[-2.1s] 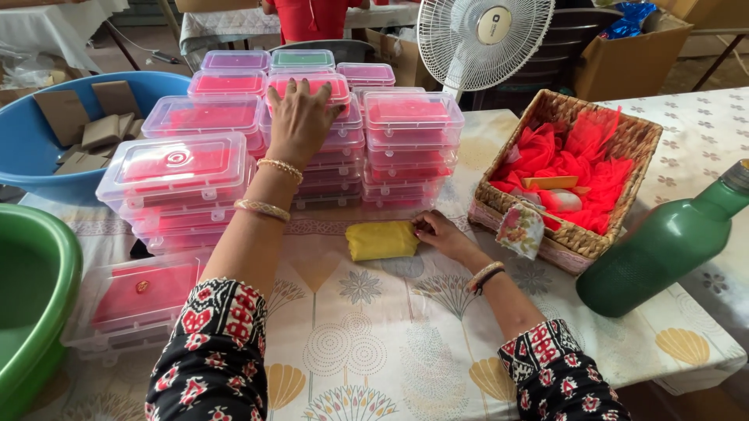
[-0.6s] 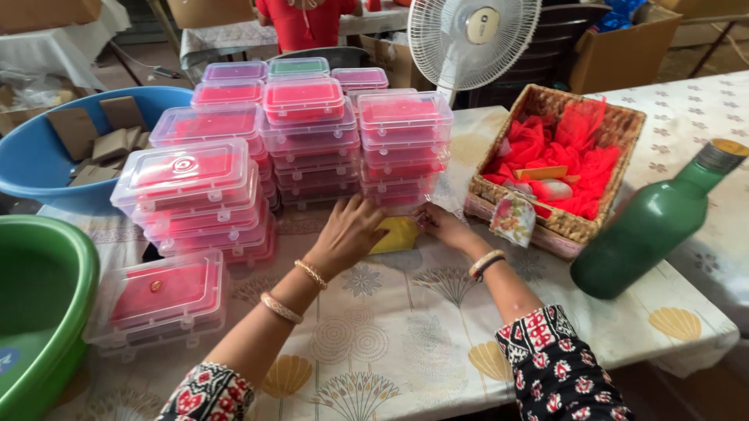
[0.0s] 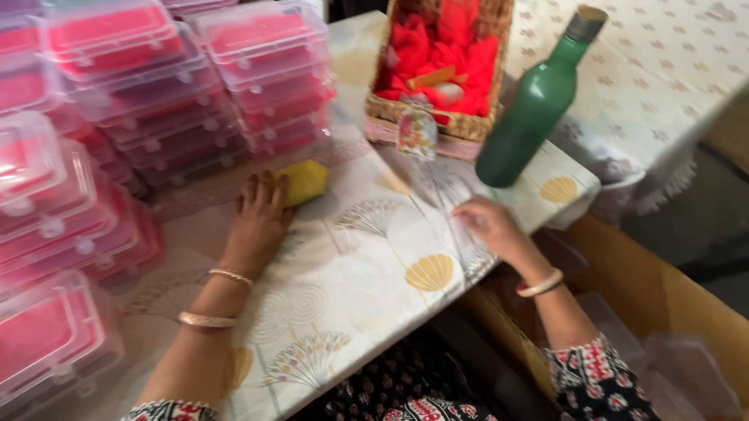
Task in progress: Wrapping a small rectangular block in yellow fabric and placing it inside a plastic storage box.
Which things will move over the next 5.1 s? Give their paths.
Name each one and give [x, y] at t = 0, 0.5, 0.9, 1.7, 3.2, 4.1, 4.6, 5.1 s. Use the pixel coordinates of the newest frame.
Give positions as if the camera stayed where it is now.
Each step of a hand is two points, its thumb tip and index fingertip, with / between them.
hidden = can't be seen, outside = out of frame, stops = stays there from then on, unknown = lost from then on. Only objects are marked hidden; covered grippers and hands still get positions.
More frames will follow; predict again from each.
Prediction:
clear plastic hinged box: hidden hidden hidden [574, 269] [306, 208] [309, 209] [294, 188] [290, 180]
floral wiping cloth: [417, 131] [417, 131] [417, 131] [417, 131] [409, 128] [292, 153] [333, 149] [287, 167]
left hand: [294, 213]/[284, 177] [291, 213]/[281, 178] [290, 215]/[281, 181] [290, 211]/[279, 178] [264, 186]/[264, 177] [250, 183]/[258, 189] [206, 165]/[227, 167] [251, 175]/[241, 165]
right hand: [460, 220]/[456, 213] [562, 292]/[570, 284] [556, 268]/[572, 256] [609, 260]/[606, 262] [417, 103]/[407, 91] [288, 163]/[282, 138] [329, 154]/[323, 153] [279, 226]/[267, 201]

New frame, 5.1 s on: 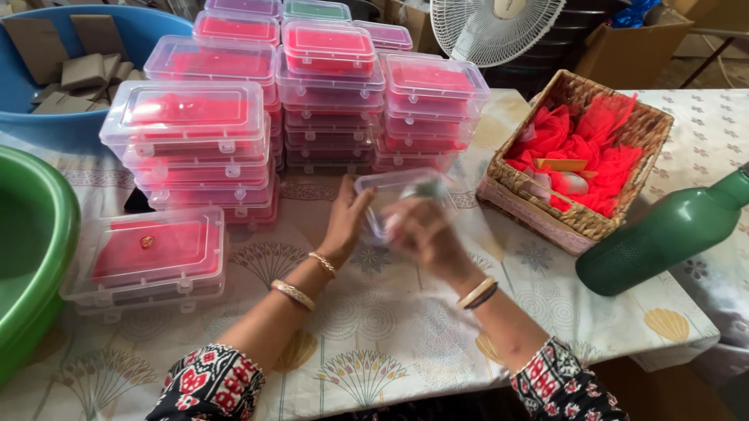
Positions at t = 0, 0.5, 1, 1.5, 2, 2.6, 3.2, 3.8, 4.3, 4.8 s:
clear plastic hinged box: [400, 205] [390, 202] [400, 204] [420, 240] [417, 251] [413, 249] [417, 236] [414, 235] [394, 233] [393, 235]
floral wiping cloth: [419, 196] [430, 192] [446, 204] [495, 182] [551, 170] [458, 187] [404, 265] [424, 261] [546, 197] [538, 221]
left hand: [372, 188]/[364, 176] [356, 177]/[355, 166] [389, 216]/[376, 153] [388, 217]/[391, 172] [386, 195]/[392, 203] [387, 197]/[389, 202] [376, 191]/[380, 194] [375, 191]/[380, 193] [357, 181]/[362, 190] [354, 180]/[358, 192]
right hand: [383, 242]/[386, 217] [422, 229]/[426, 197] [433, 218]/[443, 201] [476, 182]/[488, 175] [539, 174]/[566, 165] [440, 206]/[441, 181] [403, 276]/[398, 257] [420, 273]/[406, 262] [575, 168]/[586, 164] [539, 169]/[551, 183]

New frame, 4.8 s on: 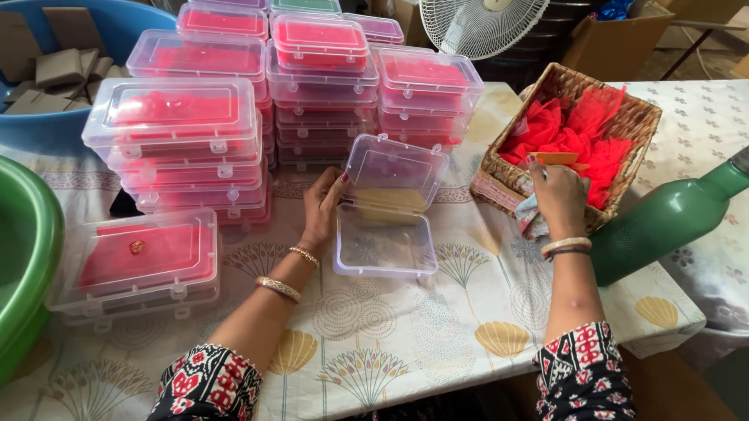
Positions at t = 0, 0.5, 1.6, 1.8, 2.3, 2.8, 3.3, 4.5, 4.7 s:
yellow fabric-wrapped block: [390, 206] [390, 206] [388, 205] [389, 207] [392, 219] [399, 223] [450, 197] [372, 237] [369, 240]
clear plastic hinged box: [386, 230] [388, 236] [385, 242] [384, 244] [388, 261] [384, 269] [370, 241] [367, 228] [370, 229]
floral wiping cloth: [530, 214] [537, 198] stops
left hand: [345, 176]/[349, 188] [349, 180]/[350, 188] [356, 194]/[358, 193] [358, 195]/[359, 195] [363, 208]/[367, 207] [364, 209]/[367, 210] [332, 186]/[337, 180] [326, 169]/[301, 151] [340, 172]/[329, 162]
right hand: [529, 161]/[540, 175] [474, 171]/[474, 170] [418, 214]/[410, 190] [415, 216]/[407, 192] [413, 223]/[399, 202] [415, 223]/[403, 200] [470, 199]/[458, 178] [390, 235]/[374, 216] [385, 239]/[370, 219]

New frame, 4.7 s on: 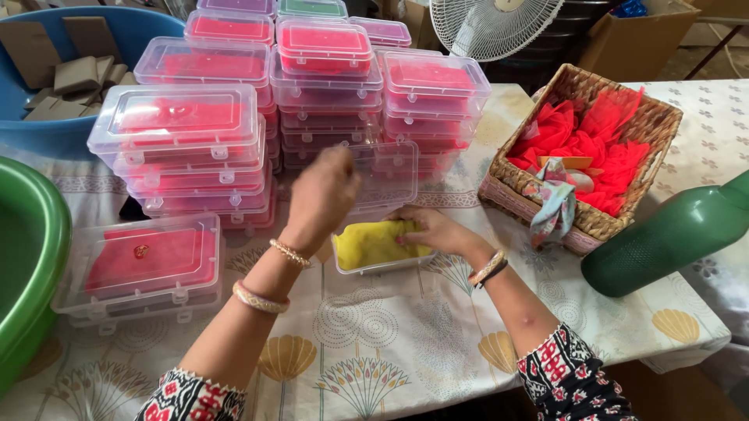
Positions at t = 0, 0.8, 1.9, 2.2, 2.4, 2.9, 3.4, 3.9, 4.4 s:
yellow fabric-wrapped block: [382, 243] [384, 244] [385, 237] [385, 238] [388, 233] [388, 233] [388, 233] [392, 232] [405, 226]
clear plastic hinged box: [380, 234] [380, 234] [380, 234] [380, 234] [380, 234] [390, 223] [391, 228] [393, 231] [406, 224]
left hand: [353, 175]/[343, 165] [362, 259]/[356, 238] [348, 256]/[344, 251] [348, 248]/[339, 245] [337, 202]/[325, 203] [352, 151]/[339, 148] [373, 245]/[365, 219] [373, 274]/[393, 215] [378, 259]/[400, 205]
right hand: [398, 243]/[383, 222] [405, 245]/[416, 233] [425, 241]/[418, 225] [424, 226]/[420, 220] [424, 215]/[426, 203] [432, 208]/[433, 196] [436, 197]/[433, 203] [424, 238]/[417, 196] [427, 211]/[422, 184]

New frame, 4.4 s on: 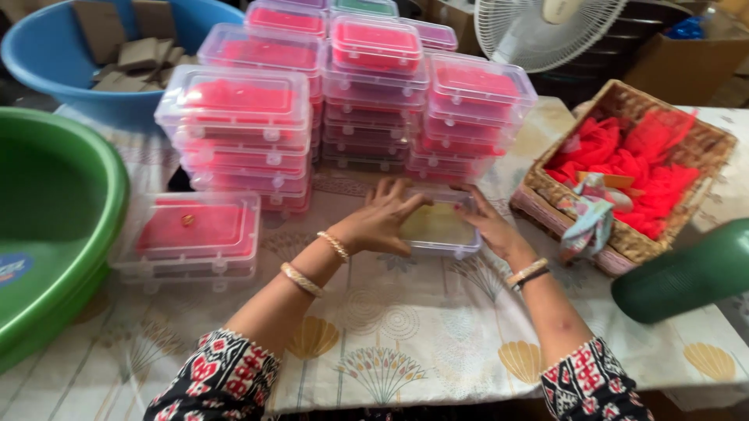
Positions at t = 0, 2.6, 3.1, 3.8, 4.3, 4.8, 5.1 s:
yellow fabric-wrapped block: [434, 225] [189, 223] stops
clear plastic hinged box: [434, 223] [188, 231] stops
floral wiping cloth: [589, 220] [533, 198] [564, 209] [464, 323] [410, 218] [376, 215] [368, 210]
right hand: [455, 213]/[453, 186] [530, 184]/[550, 174] [589, 182]/[593, 177] [490, 313]/[495, 297] outside outside outside/[603, 418]

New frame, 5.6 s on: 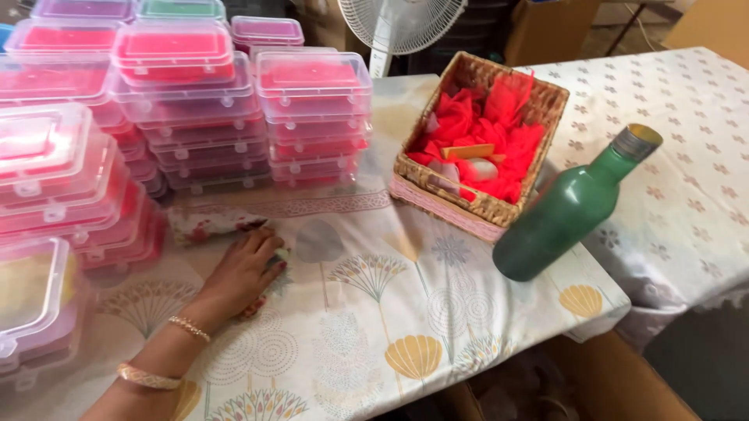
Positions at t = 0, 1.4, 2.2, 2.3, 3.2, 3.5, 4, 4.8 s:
floral wiping cloth: [228, 237] [234, 249] [272, 271] [280, 264] [275, 270] stops
left hand: [282, 265]/[280, 242] [292, 254]/[290, 246] [194, 306]/[192, 295] [78, 268]/[78, 260] outside [5, 147]/[10, 123] [22, 148]/[4, 137] outside
right hand: [470, 323]/[469, 313] [509, 389]/[503, 391] [302, 257]/[291, 239] [293, 249]/[282, 233] [273, 248]/[269, 239] stops

